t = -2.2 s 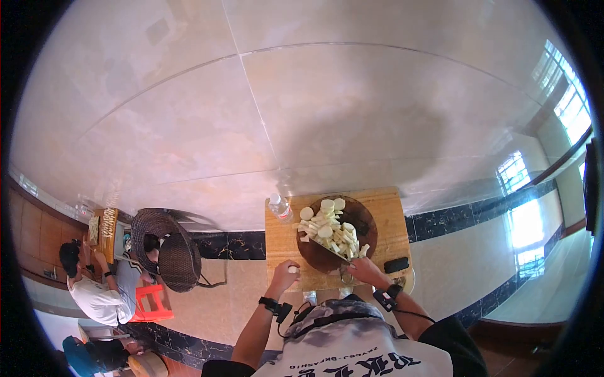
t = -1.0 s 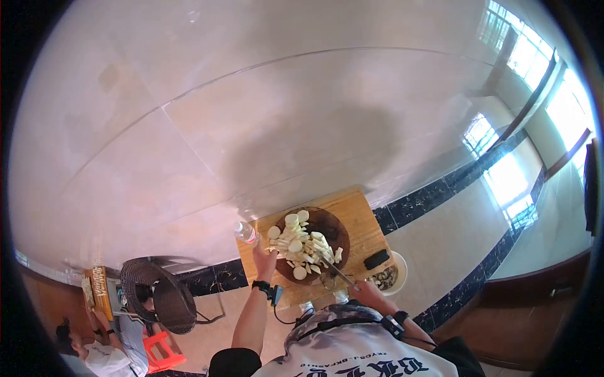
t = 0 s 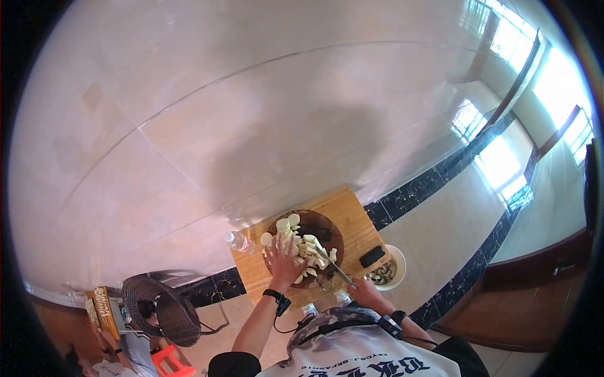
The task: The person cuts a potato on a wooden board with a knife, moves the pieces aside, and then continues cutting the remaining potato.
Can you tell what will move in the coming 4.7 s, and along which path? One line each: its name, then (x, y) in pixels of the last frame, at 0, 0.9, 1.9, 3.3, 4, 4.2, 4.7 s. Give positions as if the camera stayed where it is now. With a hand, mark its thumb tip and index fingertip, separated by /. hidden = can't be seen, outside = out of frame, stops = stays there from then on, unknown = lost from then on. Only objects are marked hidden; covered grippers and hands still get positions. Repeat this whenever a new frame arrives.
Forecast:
kitchen cleaver: (335, 268) (340, 266) (335, 269) (345, 267) (339, 273) (336, 275) (328, 278)
left hand: (308, 260)/(293, 236) (315, 248)/(311, 228) (285, 263)/(280, 256) (262, 226)/(262, 225) (296, 240)/(294, 240) (301, 248)/(296, 246) (301, 282)/(289, 273)

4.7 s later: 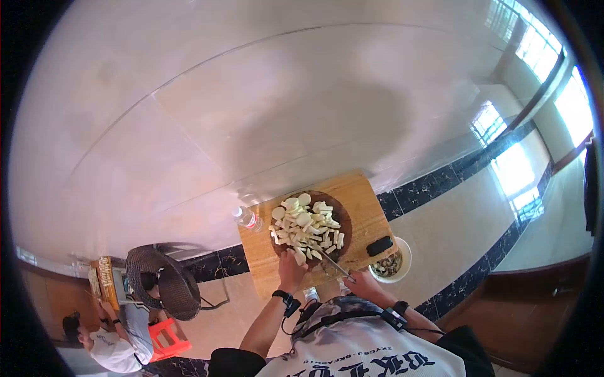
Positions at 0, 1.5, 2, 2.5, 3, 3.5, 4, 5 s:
kitchen cleaver: (332, 263) (315, 273) (312, 269) stops
left hand: (305, 265)/(294, 254) (307, 275)/(306, 269) stops
right hand: (345, 280)/(347, 277) (331, 292)/(338, 287) (329, 286)/(334, 281) (332, 287)/(338, 285) (332, 288)/(339, 286) (331, 288)/(336, 285) (332, 282)/(336, 278) (335, 284)/(342, 282)

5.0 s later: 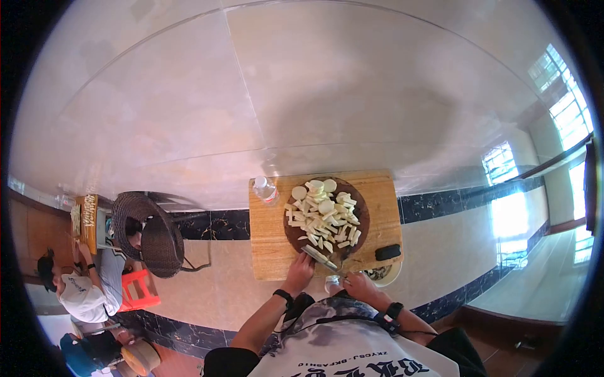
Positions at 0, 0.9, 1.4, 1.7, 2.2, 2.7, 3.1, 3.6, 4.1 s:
right hand: (343, 283)/(349, 281) (341, 281)/(345, 276) (339, 284)/(345, 280) (343, 285)/(348, 282) (334, 279)/(336, 272) (341, 280)/(345, 277) (338, 284)/(344, 281) (340, 285)/(346, 282) (332, 280)/(336, 275)

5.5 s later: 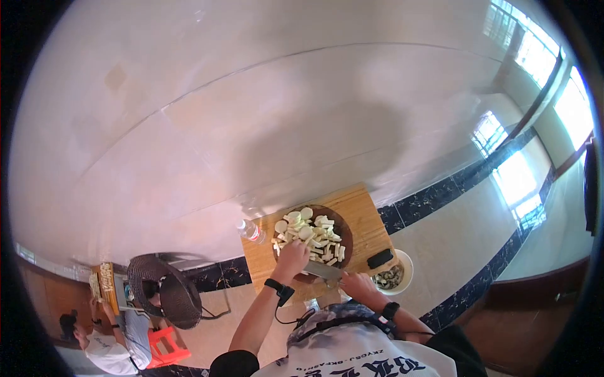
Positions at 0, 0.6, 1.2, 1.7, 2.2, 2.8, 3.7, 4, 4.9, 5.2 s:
kitchen cleaver: (323, 271) (350, 269) (321, 275) (302, 277) (308, 270) (311, 277) (308, 280) (311, 280) (297, 274) (307, 276)
round potato slice: hidden (297, 229) (283, 261) (277, 290) (296, 277) stops
left hand: (308, 250)/(305, 250) (306, 235)/(299, 230) (284, 262)/(280, 257) (286, 291)/(279, 286) (295, 276)/(289, 271) (298, 281)/(298, 272) (302, 285)/(299, 276) stops
right hand: (340, 285)/(346, 279) (367, 291)/(372, 290) (343, 293)/(346, 288) (320, 291)/(326, 289) (326, 286)/(332, 284) (328, 293)/(334, 291) (330, 295)/(335, 291) (333, 293)/(338, 289) (317, 288)/(321, 282) (326, 290)/(331, 286)

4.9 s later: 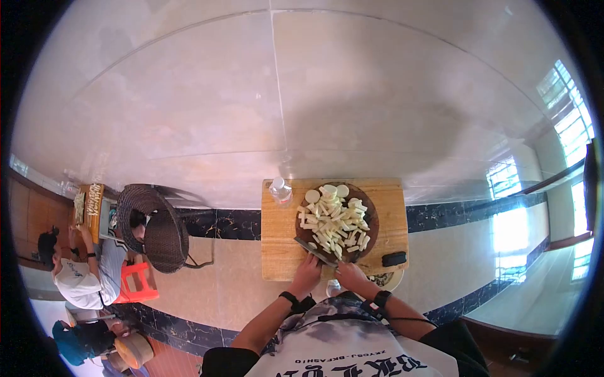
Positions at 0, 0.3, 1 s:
kitchen cleaver: (317, 253) (328, 257) (325, 262)
right hand: (334, 273)/(339, 268) (344, 278)/(348, 274) (344, 283)/(349, 279)

